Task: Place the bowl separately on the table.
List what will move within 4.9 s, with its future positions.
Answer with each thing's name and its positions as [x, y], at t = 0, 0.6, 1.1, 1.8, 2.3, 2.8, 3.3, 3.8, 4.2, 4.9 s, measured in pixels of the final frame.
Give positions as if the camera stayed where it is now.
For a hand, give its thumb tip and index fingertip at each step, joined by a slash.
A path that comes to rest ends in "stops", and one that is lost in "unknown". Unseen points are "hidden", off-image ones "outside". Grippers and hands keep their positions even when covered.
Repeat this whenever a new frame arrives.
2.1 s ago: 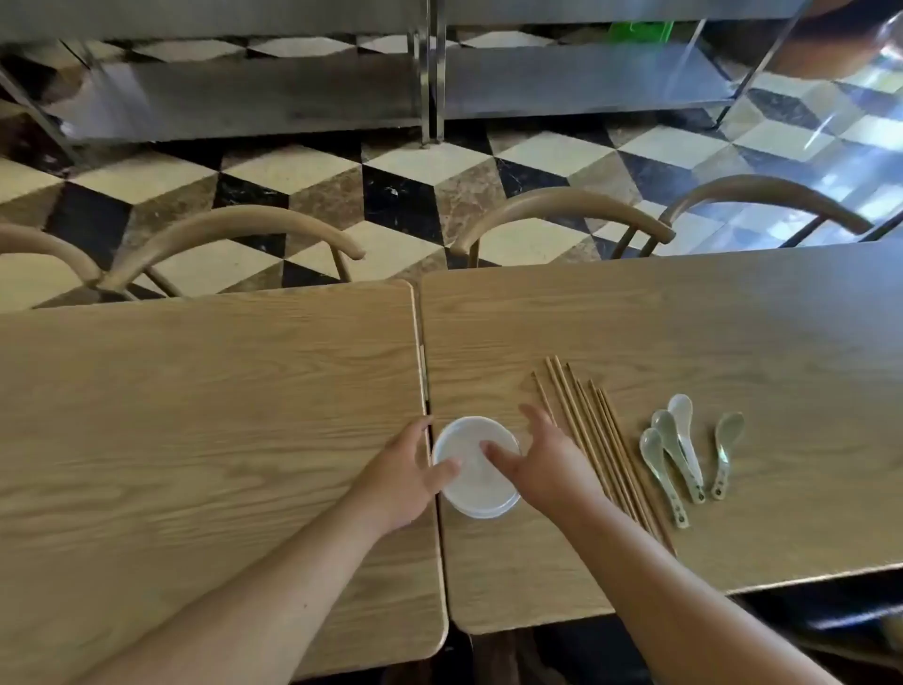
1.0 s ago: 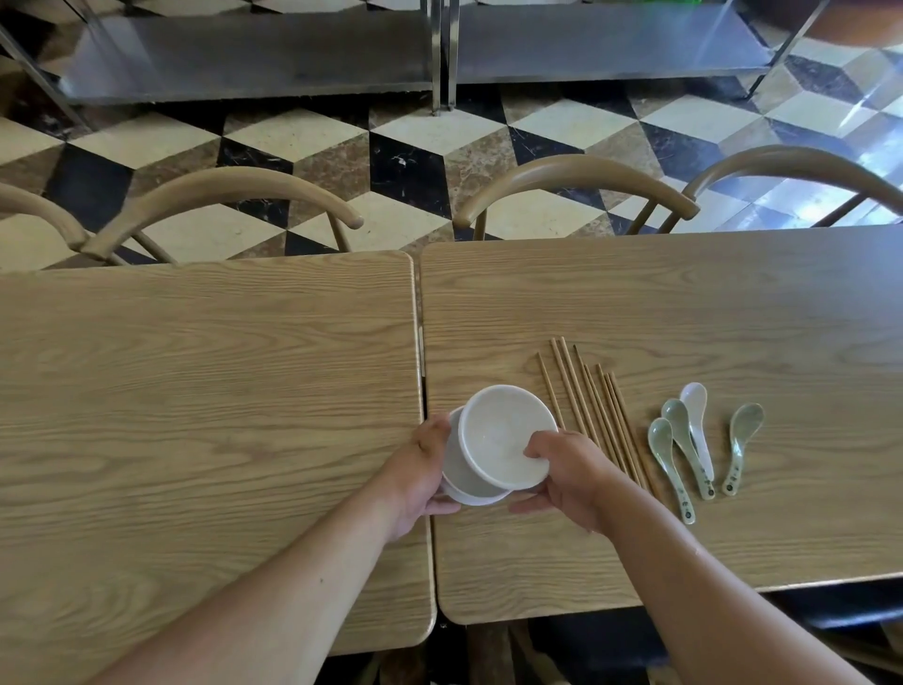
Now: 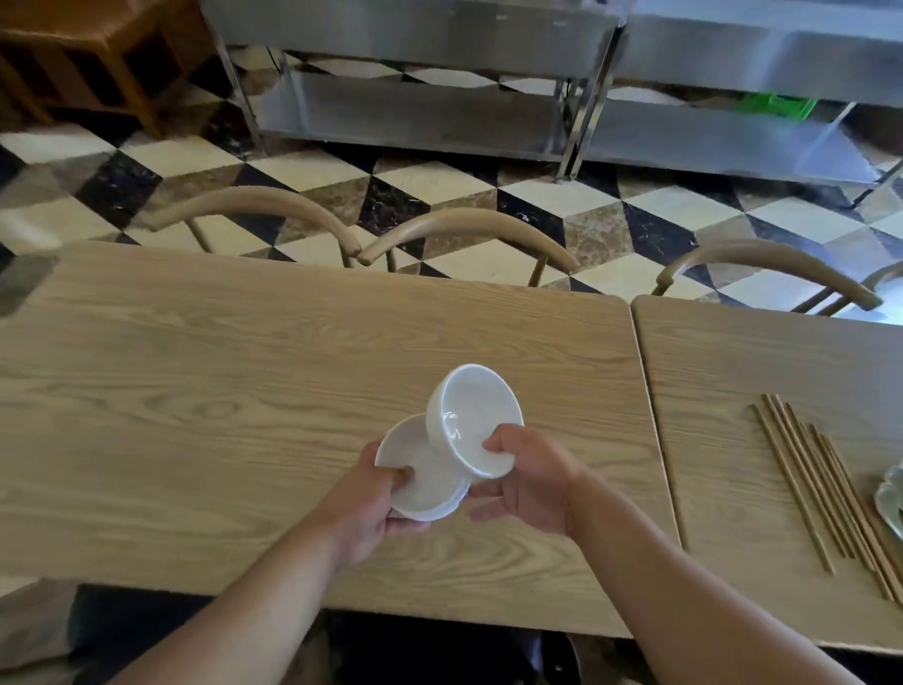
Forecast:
small white bowl: [476, 419] [457, 479] [464, 491] stops
small white bowl: [419, 469] [335, 478] [351, 475] [176, 449] outside [90, 422] [100, 448] [104, 454] stops
small white bowl: hidden hidden hidden [160, 506] outside outside outside outside outside outside
left hand: [411, 472]/[412, 447] [314, 489]/[313, 460] [332, 485]/[330, 455] [138, 453]/[154, 429] outside outside outside outside outside outside
right hand: [484, 451]/[463, 447] [480, 515]/[478, 489] [483, 516]/[483, 501] [207, 436]/[210, 436] outside [95, 452]/[117, 422] [113, 478]/[130, 450] [103, 476]/[147, 455] outside outside

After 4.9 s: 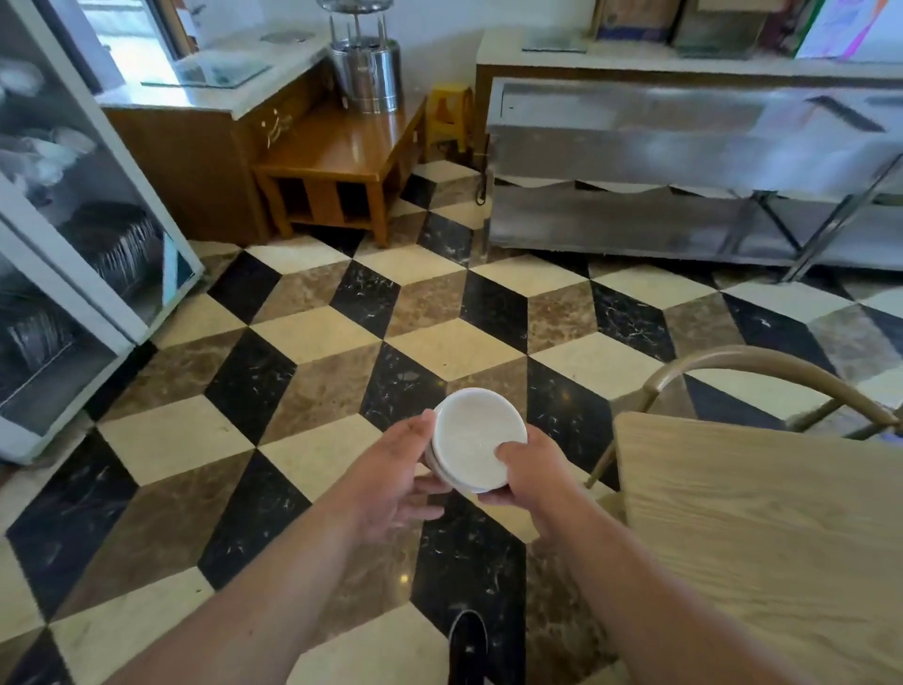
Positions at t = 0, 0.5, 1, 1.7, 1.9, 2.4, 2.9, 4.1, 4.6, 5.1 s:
small white bowl: [478, 438] [486, 286] [546, 199] [767, 230] [851, 237] outside outside [841, 500] stops
small white bowl: [440, 468] [455, 290] [517, 197] [740, 209] [820, 211] outside outside outside outside outside
left hand: [434, 409]/[439, 416] [456, 245]/[460, 265] [528, 158]/[531, 176] [769, 189]/[763, 204] [852, 198]/[848, 208] outside outside outside outside outside
right hand: [502, 446]/[505, 424] [504, 286]/[505, 282] [559, 202]/[565, 205] [779, 235]/[778, 239] [870, 245]/[867, 248] outside outside outside outside outside

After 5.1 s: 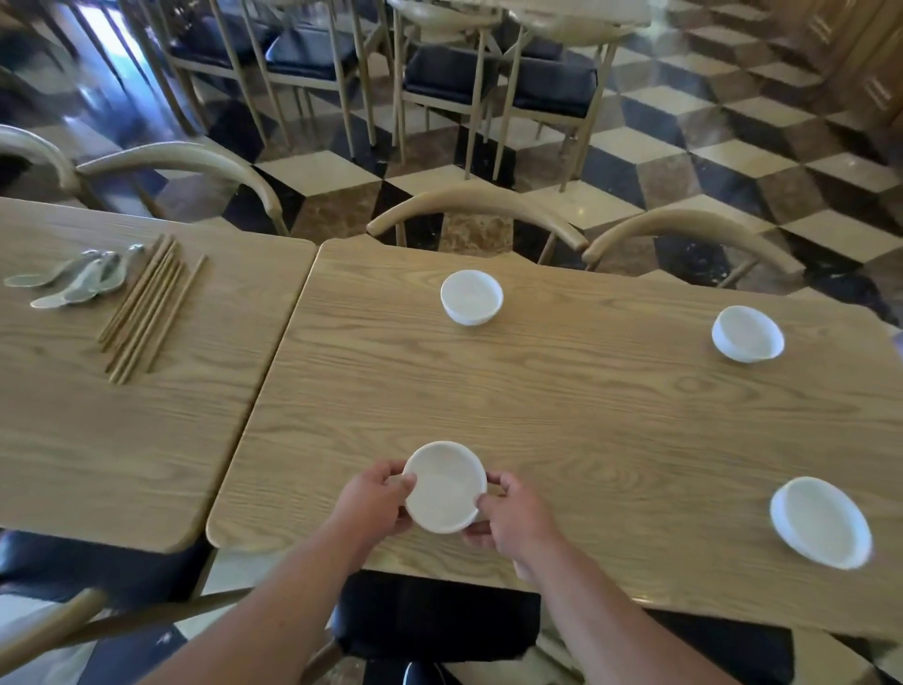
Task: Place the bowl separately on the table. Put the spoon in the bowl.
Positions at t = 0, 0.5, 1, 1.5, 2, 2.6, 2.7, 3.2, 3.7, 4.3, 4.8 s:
left hand: [410, 476]/[415, 472] [425, 497]/[419, 477] [679, 548]/[636, 481] outside outside outside outside outside outside [836, 36]/[792, 41] [685, 57]/[647, 73]
right hand: [478, 501]/[478, 478] [476, 512]/[476, 487] [753, 592]/[743, 540] unknown

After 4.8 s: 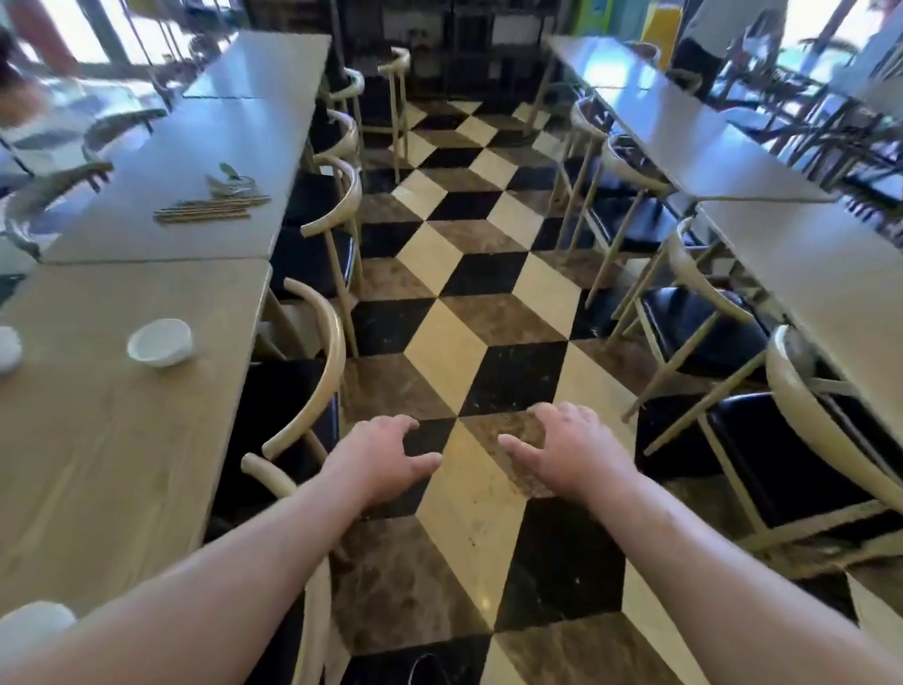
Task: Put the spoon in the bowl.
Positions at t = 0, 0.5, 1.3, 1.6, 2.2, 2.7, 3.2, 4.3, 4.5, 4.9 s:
white ceramic spoon: hidden hidden hidden hidden [221, 179] [221, 179] [216, 181] [80, 265] [61, 290] [156, 326]
green ceramic spoon: hidden hidden [237, 176] [237, 176] [237, 176] [227, 172] [214, 180] [66, 245] [43, 306] [85, 325]
green ceramic spoon: hidden hidden hidden hidden [226, 187] [226, 187] [217, 183] [78, 273] [54, 331] [100, 351]
green ceramic spoon: hidden hidden hidden hidden [229, 146] [227, 182] [218, 183] [85, 271] [55, 330] [106, 350]
left hand: [444, 453]/[418, 414] [414, 272]/[385, 260] [323, 175]/[300, 177] [274, 145]/[253, 153] [243, 144]/[225, 158] [228, 176]/[235, 189] [229, 180]/[238, 186] [101, 267]/[118, 267] [73, 323]/[100, 321] [117, 343]/[139, 344]
right hand: [501, 435]/[530, 403] [456, 249]/[471, 237] [346, 144]/[350, 140] [302, 117]/[307, 115] [249, 137]/[253, 144] [229, 172]/[241, 171] [236, 180]/[236, 184] [127, 261]/[139, 269] [101, 287]/[107, 296] [159, 300]/[168, 307]

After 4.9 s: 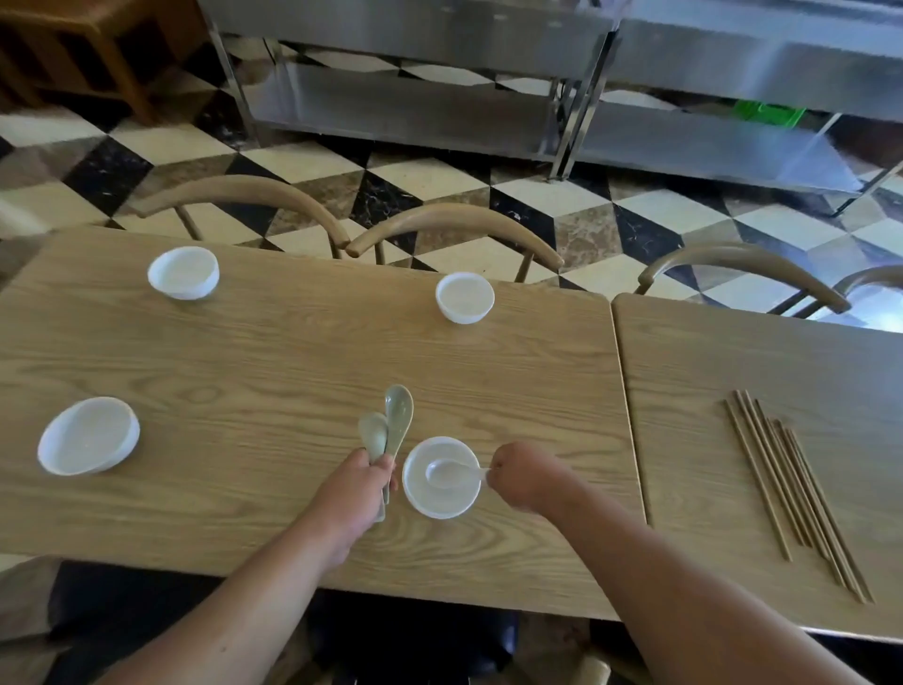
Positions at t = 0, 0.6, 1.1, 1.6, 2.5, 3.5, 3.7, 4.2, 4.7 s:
green ceramic spoon: [397, 419] [371, 410] [102, 386] [92, 437] hidden [108, 438] stops
green ceramic spoon: [377, 435] [346, 423] [31, 394] outside outside outside outside outside outside
green ceramic spoon: [372, 443] [343, 432] [37, 401] outside outside outside outside outside outside
left hand: [385, 453]/[392, 475] [353, 444]/[360, 469] [44, 423]/[41, 448] outside outside outside outside outside outside
right hand: [497, 473]/[496, 480] [462, 449]/[469, 436] [52, 426]/[24, 437] [99, 437]/[111, 442] outside outside outside outside outside

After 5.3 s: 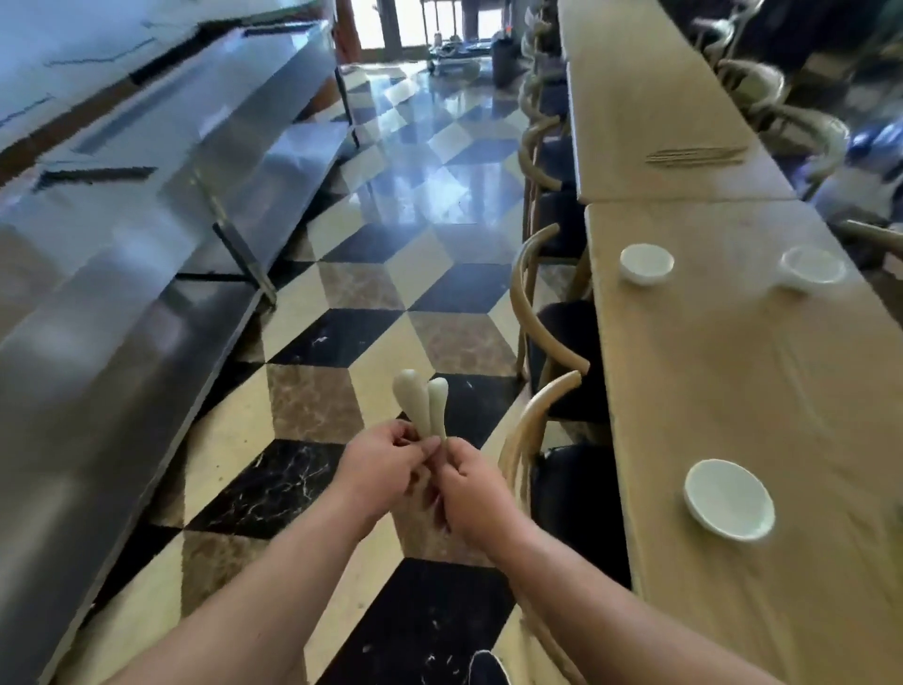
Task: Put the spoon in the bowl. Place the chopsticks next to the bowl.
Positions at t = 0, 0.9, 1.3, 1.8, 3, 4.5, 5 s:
green ceramic spoon: [437, 410] [673, 446] [747, 484] [726, 509] [729, 515] [729, 515] hidden
green ceramic spoon: [415, 404] [668, 421] [701, 441] [735, 448] [649, 247] hidden hidden
left hand: [434, 440]/[436, 444] [645, 452]/[642, 469] [693, 459]/[693, 476] [738, 461]/[726, 466] [651, 258]/[656, 268] outside unknown
right hand: [433, 453]/[416, 458] [641, 463]/[620, 462] [756, 513]/[727, 524] [759, 544]/[756, 546] [658, 256]/[649, 262] unknown

